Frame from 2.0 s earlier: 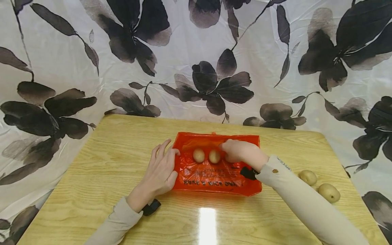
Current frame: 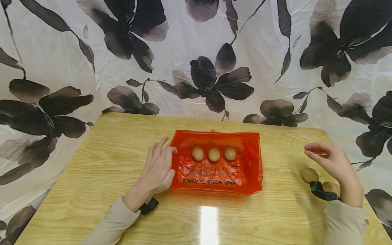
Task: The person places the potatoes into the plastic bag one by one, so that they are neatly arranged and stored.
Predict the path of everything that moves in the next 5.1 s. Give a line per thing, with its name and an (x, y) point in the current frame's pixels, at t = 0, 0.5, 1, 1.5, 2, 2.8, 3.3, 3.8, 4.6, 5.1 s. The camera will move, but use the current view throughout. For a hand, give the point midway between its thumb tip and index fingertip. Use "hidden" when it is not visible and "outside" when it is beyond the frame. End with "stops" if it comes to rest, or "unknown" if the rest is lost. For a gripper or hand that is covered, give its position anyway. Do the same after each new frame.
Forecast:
medium yellow potato: (309, 176) (309, 176) (309, 175) (308, 175) (306, 168) (297, 155) (285, 151) (269, 149) (235, 146) (214, 155)
right hand: (298, 149) (300, 164) (299, 172) (298, 172) (295, 163) (287, 152) (276, 149) (258, 148) (226, 149) (208, 159)

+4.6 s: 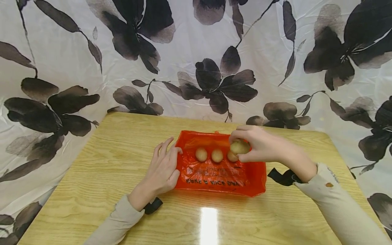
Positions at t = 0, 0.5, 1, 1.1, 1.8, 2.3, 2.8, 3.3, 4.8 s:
medium yellow potato: (239, 147) (218, 156) (210, 165) (209, 167) (207, 170) (211, 168) stops
right hand: (230, 150) (212, 159) (203, 168) (202, 169) (199, 173) (201, 167) (212, 151) (240, 140) (321, 177)

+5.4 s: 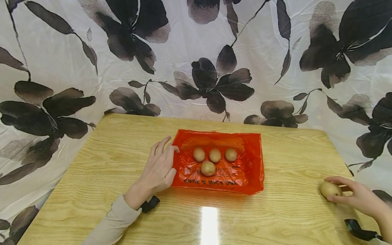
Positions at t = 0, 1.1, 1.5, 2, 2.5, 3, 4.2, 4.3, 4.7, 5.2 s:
large yellow potato with a dark spot: (331, 191) (326, 187) (321, 183) (313, 177) (306, 171) (300, 163) (262, 150) (258, 150) (244, 152) (228, 157)
right hand: (317, 186) (313, 184) (307, 181) (299, 175) (293, 170) (286, 165) (251, 152) (247, 152) (234, 155) (221, 156)

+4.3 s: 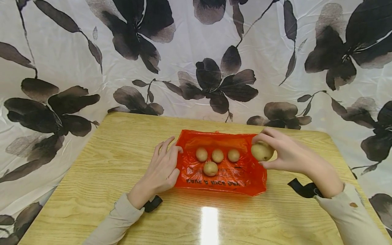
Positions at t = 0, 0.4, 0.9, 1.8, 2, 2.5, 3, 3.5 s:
large yellow potato with a dark spot: (262, 151) (247, 153) (231, 157) (228, 169) stops
right hand: (251, 153) (237, 156) (224, 157) (218, 165) (219, 169) (220, 168) (223, 166) (221, 159)

